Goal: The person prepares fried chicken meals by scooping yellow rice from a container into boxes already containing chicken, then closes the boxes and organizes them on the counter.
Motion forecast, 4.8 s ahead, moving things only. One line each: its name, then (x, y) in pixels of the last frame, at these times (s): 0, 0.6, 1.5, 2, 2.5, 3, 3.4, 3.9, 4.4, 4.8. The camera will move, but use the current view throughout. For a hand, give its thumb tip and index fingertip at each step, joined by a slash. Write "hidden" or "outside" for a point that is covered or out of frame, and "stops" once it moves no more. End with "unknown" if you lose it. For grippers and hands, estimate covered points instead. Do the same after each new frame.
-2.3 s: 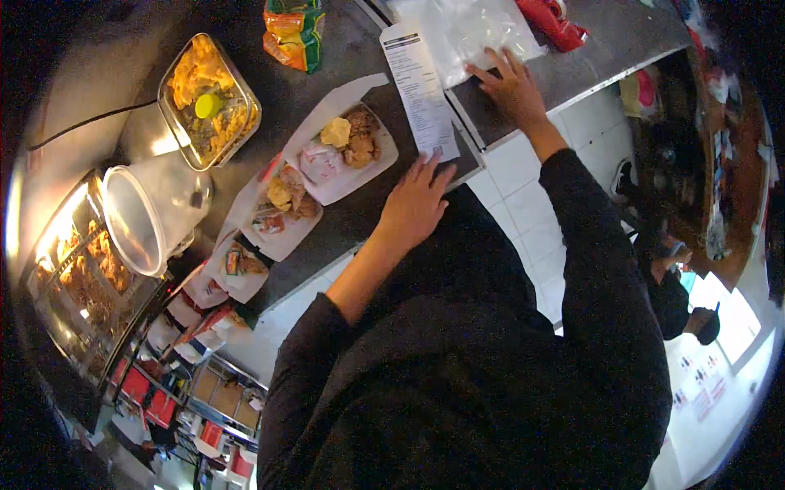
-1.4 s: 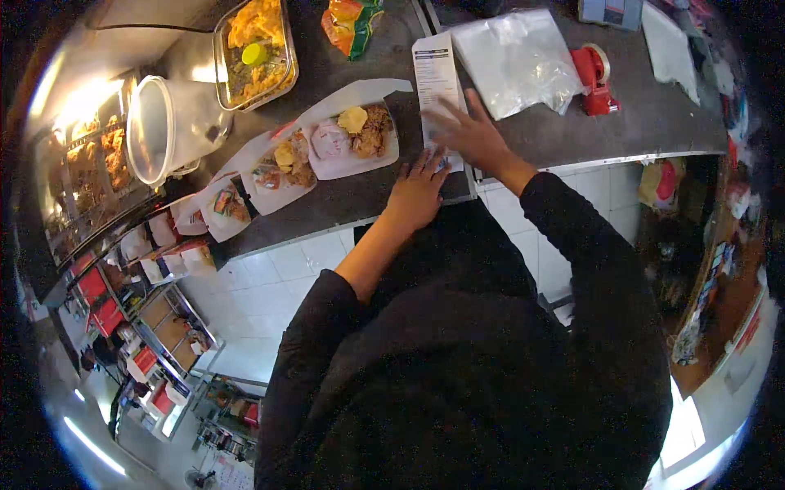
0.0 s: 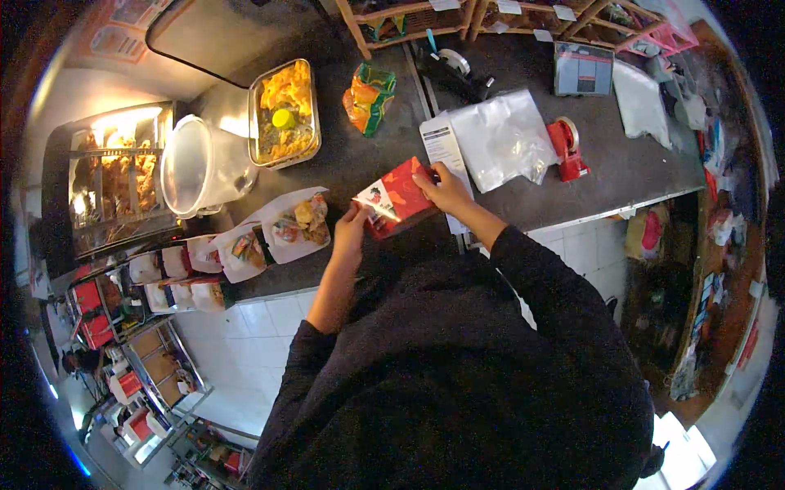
red chicken meal box: (395, 198) (400, 214) (403, 210) (403, 212) (397, 205) (401, 215) (404, 214) (408, 213) (389, 185) (387, 179)
left hand: (369, 206)/(370, 201) (355, 217)/(358, 216) (365, 219)/(367, 222) (360, 216)/(345, 204) (363, 205)/(360, 204) (373, 235)/(364, 218) (389, 242)/(395, 194) (410, 234)/(408, 200) (400, 212)/(374, 175) (396, 208)/(370, 166)
right hand: (416, 178)/(429, 169) (433, 186)/(437, 188) (431, 187)/(446, 189) (438, 197)/(445, 188) (424, 184)/(433, 184) (434, 207)/(437, 195) (424, 226)/(400, 211) (424, 233)/(408, 210) (478, 73)/(480, 85) (496, 98)/(504, 98)

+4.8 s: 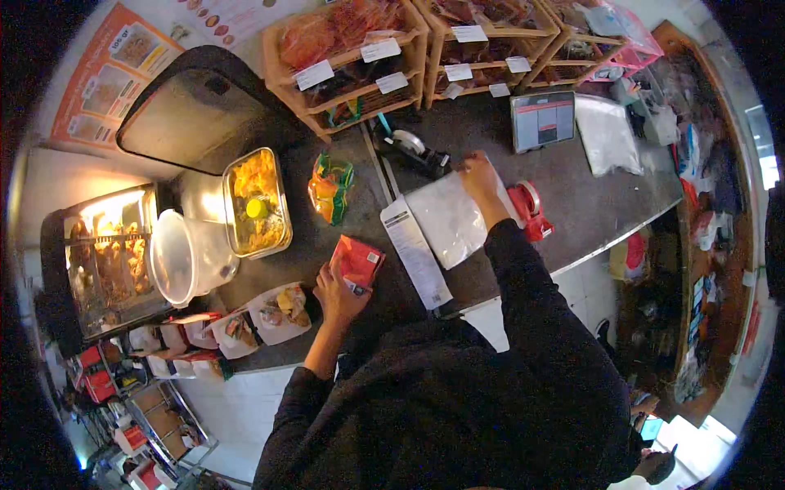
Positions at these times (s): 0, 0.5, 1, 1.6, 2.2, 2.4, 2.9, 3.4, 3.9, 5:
red chicken meal box: (356, 265) (419, 222) (417, 231) (417, 231) (417, 231) (417, 231) (417, 231) (423, 228) (437, 220) (435, 222)
red chicken meal box: (280, 314) (280, 314) (280, 314) (302, 299) (302, 305) (290, 313) (293, 306) stops
small clear packet of brown sauce: hidden hidden hidden hidden (333, 294) (352, 301) (368, 279) (454, 289) (462, 258) (426, 254)
left hand: (367, 290)/(338, 254) (425, 250)/(408, 207) (322, 272)/(309, 248) (276, 278)/(277, 275) (280, 316)/(263, 298) (277, 311)/(264, 294) (266, 302)/(259, 290) (391, 261)/(396, 252) (409, 251)/(430, 215) (406, 257)/(425, 215)
right hand: (453, 166)/(462, 163) (440, 236)/(442, 244) (412, 279)/(415, 277) (328, 286)/(331, 279) (324, 296)/(331, 285) (351, 298)/(359, 292) (374, 271)/(371, 269) (461, 283)/(456, 280) (461, 261)/(464, 251) (421, 256)/(429, 254)

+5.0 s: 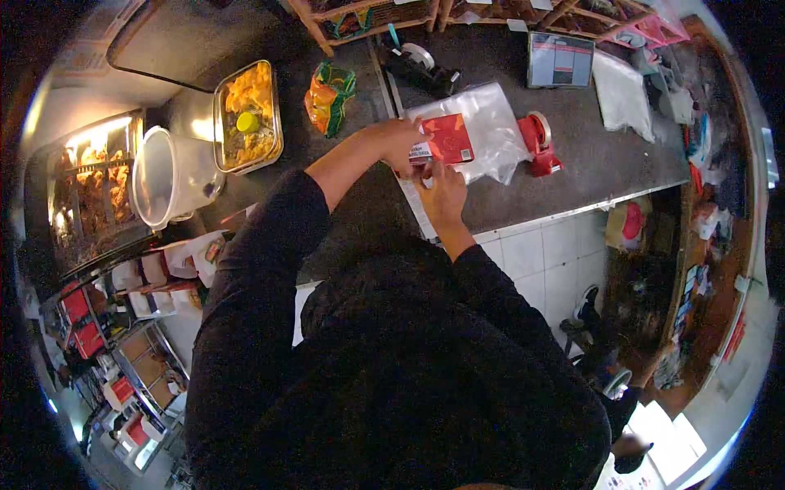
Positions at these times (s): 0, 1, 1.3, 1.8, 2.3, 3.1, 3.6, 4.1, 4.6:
red chicken meal box: (278, 222) (278, 222) (278, 222) (278, 222) (281, 224) (302, 221) (294, 234) (294, 236) (361, 184)
left hand: (405, 176)/(429, 135) (416, 182)/(430, 144) (425, 175)/(434, 133) (430, 169)/(414, 154) (267, 223)/(250, 211) (275, 221)/(280, 220) (297, 248)/(292, 211) (305, 260)/(297, 224) (372, 208)/(339, 149)
right hand: (421, 176)/(431, 174) (425, 183)/(422, 157) (436, 165)/(422, 147) (442, 180)/(427, 162) (310, 212)/(313, 190) (333, 198)/(344, 204) (327, 248)/(303, 225) (310, 258)/(296, 234) (545, 155)/(552, 158)

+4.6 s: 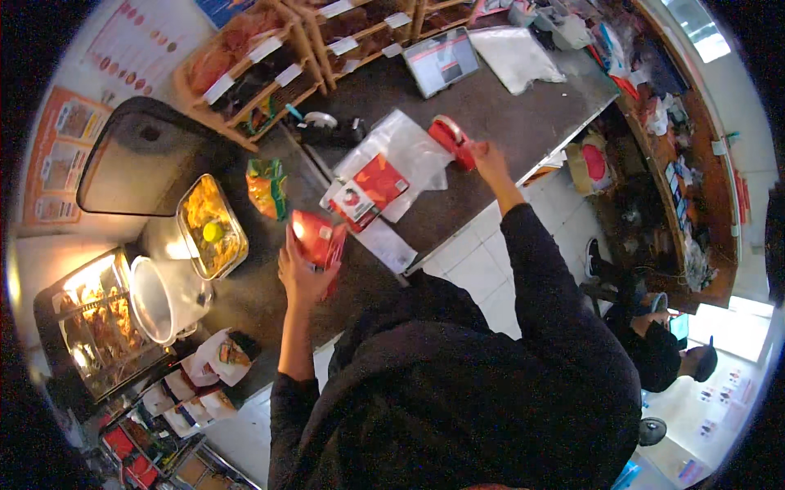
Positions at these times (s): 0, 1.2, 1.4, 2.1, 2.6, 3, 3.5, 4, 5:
red chicken meal box: (315, 249) (376, 181) (375, 181) (367, 194) stops
red chicken meal box: (223, 356) (223, 356) (223, 356) (231, 359) (259, 341) (279, 323) (279, 326) (281, 315) (270, 336)
left hand: (336, 266)/(287, 229) (376, 207)/(355, 161) (384, 208)/(359, 161) (280, 337)/(252, 333) (242, 334)/(226, 329) (265, 329)/(260, 324) (262, 325)/(266, 320) (259, 327)/(259, 317) (252, 345)/(252, 342)
right hand: (465, 148)/(473, 147) (378, 206)/(385, 216) (388, 204)/(397, 211) (305, 287)/(316, 290) (279, 323)/(280, 308) (299, 299)/(306, 283) (301, 302)/(312, 292) (320, 280)/(331, 281) (303, 289)/(300, 277)

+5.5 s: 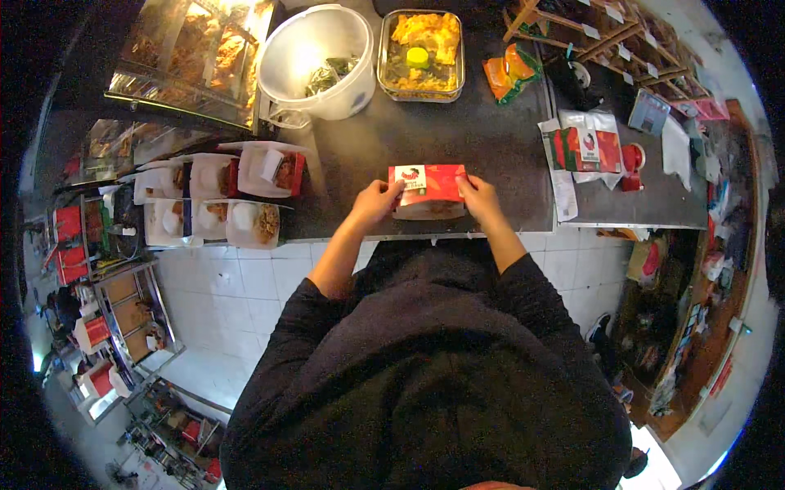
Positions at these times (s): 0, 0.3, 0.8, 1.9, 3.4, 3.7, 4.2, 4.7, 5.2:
red chicken meal box: (428, 189) (428, 191) (430, 190) (588, 202) stops
open red box with rice and spicy chicken: (271, 170) (271, 170) (271, 170) (271, 170) (271, 170) (275, 168) (353, 167) (377, 156) (339, 161)
open box with rice and fried chicken: (254, 223) (254, 223) (254, 223) (254, 223) (254, 223) (251, 223) (258, 216) (291, 191) (273, 197)
white order receipt: (271, 165) (271, 165) (271, 165) (271, 165) (271, 165) (271, 165) (344, 167) (365, 168) (358, 209)
left hand: (402, 182)/(391, 193) (392, 189)/(385, 186) (400, 213)/(416, 168) (563, 225)/(581, 187) (327, 218)/(320, 215) (292, 234)/(283, 230) (301, 222)/(295, 216) (340, 204)/(335, 196) (395, 239)/(415, 200)
right hand: (457, 179)/(461, 179) (459, 183)/(462, 183) (438, 214)/(422, 189) (630, 171)/(620, 174) (460, 199)/(460, 194) (319, 187)/(309, 177) (375, 174)/(379, 155) (395, 182)/(389, 166) (395, 176)/(393, 170)

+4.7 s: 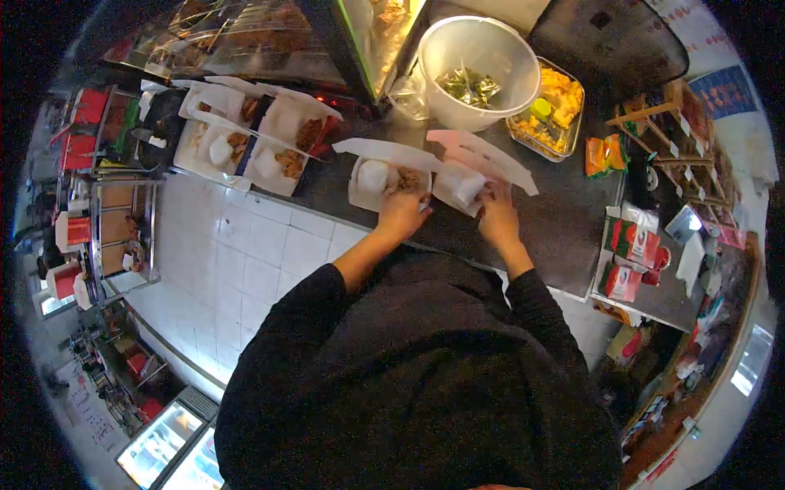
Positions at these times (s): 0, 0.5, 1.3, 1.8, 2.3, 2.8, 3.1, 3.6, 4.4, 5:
open red box with rice and spicy chicken: (476, 179) (484, 181) (488, 178) (444, 156) (434, 142) stops
open box with rice and fried chicken: (389, 178) (405, 184) (386, 182) (402, 199) (409, 192) stops
white order receipt: (470, 187) (519, 242) (354, 177) (359, 179) (324, 89) (276, 92) (244, 90) (217, 82) (181, 153) (191, 152)
small green sauce sachet: hidden hidden hidden hidden hidden hidden hidden hidden (494, 69) (470, 159)
left hand: (427, 210)/(423, 200) (514, 273)/(530, 244) (348, 195)/(334, 185) (366, 203)/(363, 198) (337, 107)/(375, 101) (259, 38)/(314, 14) (185, 42)/(247, 1) (149, 66)/(193, 12) (117, 154)/(142, 107) (113, 149)/(134, 97)
right hand: (480, 208)/(480, 192) (527, 218)/(525, 211) (515, 203)/(512, 198) (481, 181)/(480, 179) (381, 154)/(387, 142) (348, 200)/(354, 193) (481, 66)/(478, 69) (473, 100)/(479, 94) (480, 71)/(484, 69) (447, 162)/(448, 157)

